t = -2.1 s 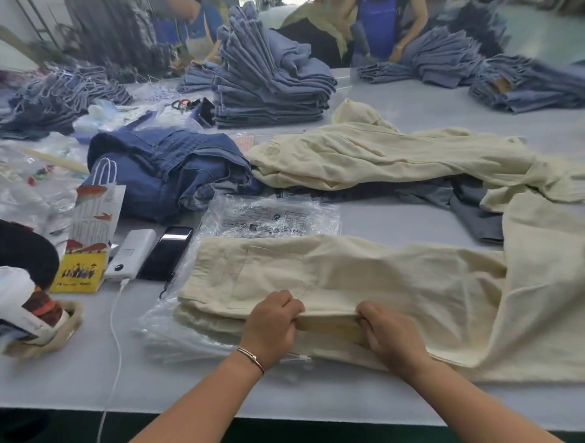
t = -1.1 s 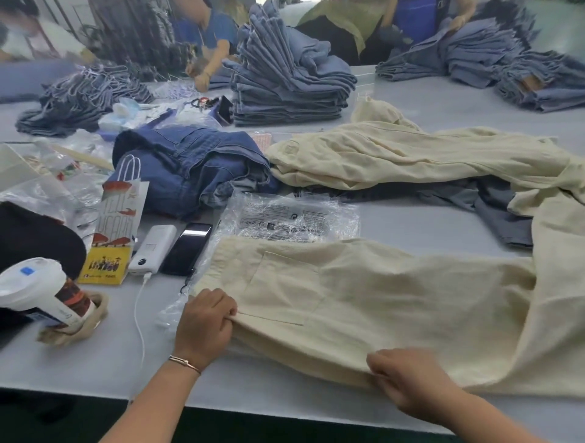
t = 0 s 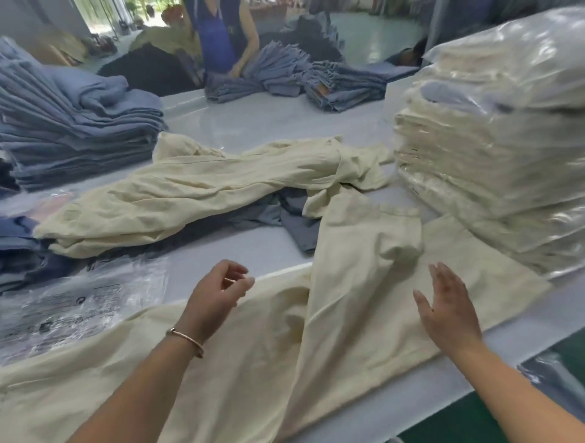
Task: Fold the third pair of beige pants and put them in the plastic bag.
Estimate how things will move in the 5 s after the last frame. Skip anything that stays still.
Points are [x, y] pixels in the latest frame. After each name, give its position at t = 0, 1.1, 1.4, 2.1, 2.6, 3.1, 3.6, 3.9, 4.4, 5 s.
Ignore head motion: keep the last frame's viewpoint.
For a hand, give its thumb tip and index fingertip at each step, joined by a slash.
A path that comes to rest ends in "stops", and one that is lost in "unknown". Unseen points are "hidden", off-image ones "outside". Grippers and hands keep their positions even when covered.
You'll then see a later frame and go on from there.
beige pants: [265, 347] [389, 256] [311, 290] [280, 322] [276, 336] [288, 301] [299, 303] [307, 303] [317, 286] [303, 308]
left hand: [253, 279]/[248, 276] [419, 170]/[418, 149] [421, 281]/[428, 254] [336, 267]/[334, 273] [198, 305]/[205, 299] [167, 280]/[166, 272] [271, 280]/[250, 264] [301, 293]/[272, 277] [324, 297]/[300, 274] [322, 304]/[302, 289]
right hand: [417, 289]/[435, 265] [431, 212]/[422, 208] [454, 247]/[466, 225] [445, 251]/[430, 221] [396, 219]/[385, 217] [415, 195]/[411, 193] [376, 251]/[375, 225] [407, 258]/[406, 235] [483, 271]/[490, 269] [464, 247]/[472, 252]

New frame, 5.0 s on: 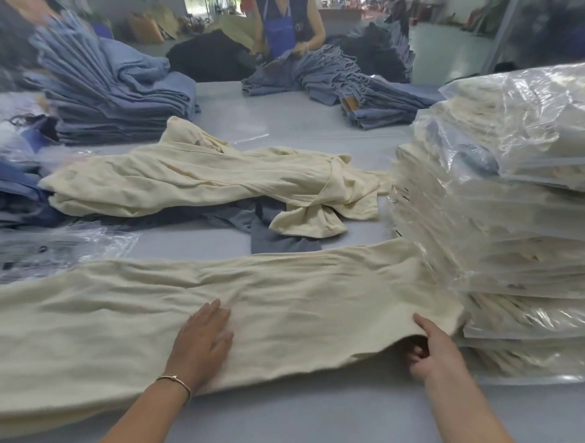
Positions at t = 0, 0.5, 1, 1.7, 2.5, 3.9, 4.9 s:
beige pants: [210, 324] [101, 333] [90, 338] [104, 346] [101, 339] [175, 330] [194, 325]
left hand: [231, 326]/[228, 304] [104, 335]/[101, 311] [85, 332]/[93, 330] outside outside [127, 295]/[134, 273] [156, 254]/[154, 245]
right hand: [410, 313]/[415, 321] [281, 218]/[293, 214] [78, 398]/[110, 369] [70, 352]/[89, 312] [58, 350]/[82, 311] [246, 316]/[243, 298] [229, 269]/[226, 257]

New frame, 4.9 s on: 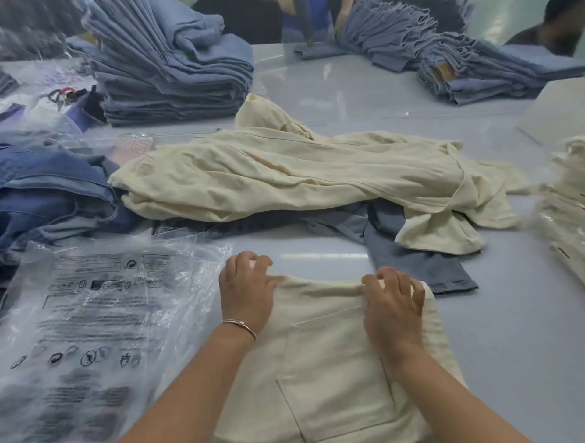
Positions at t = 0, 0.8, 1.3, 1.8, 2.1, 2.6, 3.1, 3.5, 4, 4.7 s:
beige pants: [329, 365] [339, 374] [338, 370] [338, 370] [338, 370] [329, 353] [323, 379] [328, 427] [333, 385] [348, 324]
clear printed plastic bag: [96, 343] [96, 343] [96, 343] [94, 354] [106, 345] [129, 339] [110, 346] [107, 346] [109, 334] [108, 333]
left hand: [276, 279]/[271, 266] [273, 418]/[269, 368] outside/[128, 441] outside [88, 429]/[99, 436] [260, 373]/[245, 327] [197, 375]/[197, 387] [201, 361]/[197, 370] [192, 391]/[191, 372] [156, 389]/[153, 402]
right hand: [369, 299]/[367, 286] [340, 335]/[346, 290] [339, 331]/[345, 291] [338, 330]/[344, 292] [337, 340]/[343, 296] [327, 333]/[322, 277] [332, 350]/[329, 323] outside/[290, 427] [330, 416]/[319, 327] [350, 350]/[343, 299]

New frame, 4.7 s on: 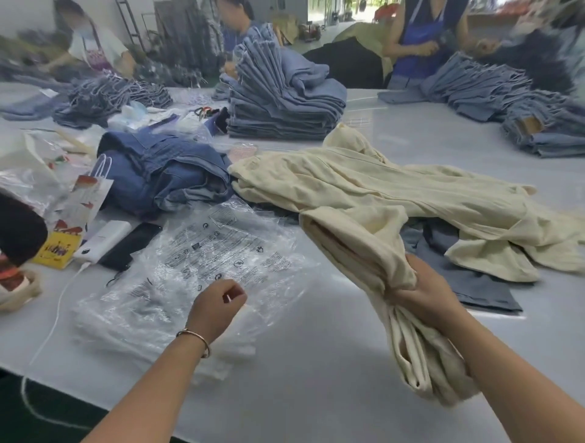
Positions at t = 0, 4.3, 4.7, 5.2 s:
beige pants: [388, 288] [362, 285] [362, 289] [365, 289]
clear printed plastic bag: [206, 269] [361, 291] stops
left hand: [244, 296]/[242, 301] [287, 369]/[298, 349] [314, 363]/[345, 346] [265, 358]/[292, 334]
right hand: [387, 293]/[388, 267] [397, 305]/[414, 272] [423, 384]/[430, 357] [468, 387]/[463, 389]

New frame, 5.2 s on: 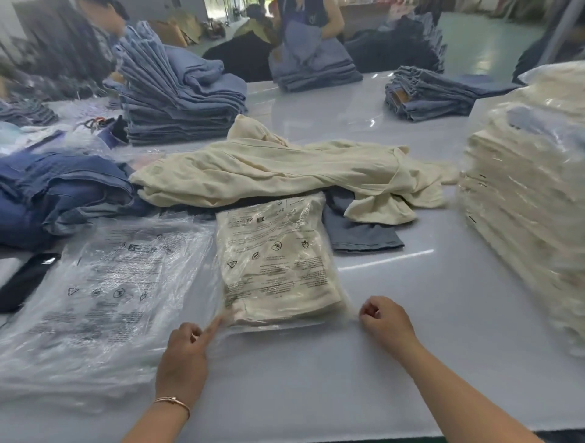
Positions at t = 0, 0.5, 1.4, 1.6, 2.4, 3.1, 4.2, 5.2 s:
beige pants: [277, 260] [284, 261] [283, 261] [283, 263] [270, 264] [445, 114] outside hidden
clear printed plastic bag: [277, 265] [282, 268] [282, 268] [282, 268] [270, 268] [447, 109] outside hidden
left hand: [190, 348]/[214, 319] [363, 325]/[365, 338] [313, 321]/[315, 327] [242, 341]/[244, 348] [238, 265]/[225, 287] [439, 103]/[413, 98] outside [210, 235]/[216, 234]
right hand: [366, 315]/[362, 318] [364, 322]/[369, 323] [369, 312]/[375, 316] [369, 312]/[375, 317] [305, 264]/[339, 263] [507, 115]/[548, 108] outside [279, 196]/[285, 166]

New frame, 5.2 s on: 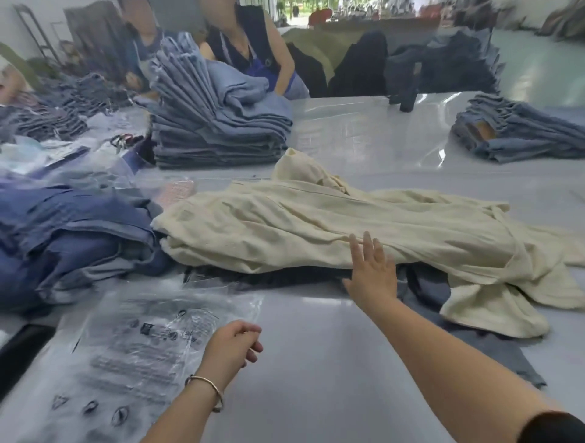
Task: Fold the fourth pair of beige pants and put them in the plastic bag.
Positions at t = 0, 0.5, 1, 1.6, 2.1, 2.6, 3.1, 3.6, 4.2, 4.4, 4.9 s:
beige pants: [356, 230] [356, 241] hidden hidden [285, 391] [264, 416] [273, 369] [283, 379] [297, 391] [310, 396] [305, 377]
left hand: [252, 335]/[260, 333] [261, 297]/[269, 306] unknown
right hand: [344, 272]/[356, 232] [355, 247]/[353, 244] unknown

